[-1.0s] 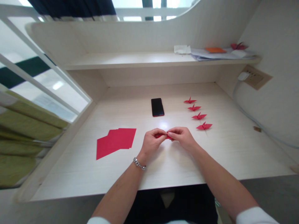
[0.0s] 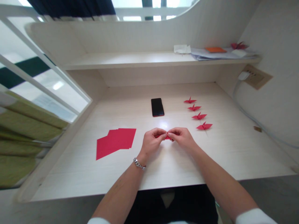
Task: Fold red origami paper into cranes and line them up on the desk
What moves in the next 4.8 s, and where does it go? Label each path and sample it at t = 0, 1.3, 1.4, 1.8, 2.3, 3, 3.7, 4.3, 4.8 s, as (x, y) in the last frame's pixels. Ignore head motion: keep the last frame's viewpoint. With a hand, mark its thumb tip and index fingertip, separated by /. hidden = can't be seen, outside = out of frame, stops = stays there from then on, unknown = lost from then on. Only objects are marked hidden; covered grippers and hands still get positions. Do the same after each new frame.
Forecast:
partly folded red origami paper: (168, 137) (165, 136) (167, 136) (168, 131) stops
left hand: (167, 135)/(167, 134) (164, 133)/(165, 128) (165, 133)/(165, 129) (167, 131)/(165, 128) (168, 133)/(167, 130) (168, 133)/(166, 130) stops
right hand: (168, 135)/(167, 135) (168, 135)/(170, 137) (168, 134)/(170, 137) (170, 131)/(170, 133) (170, 131)/(169, 130) stops

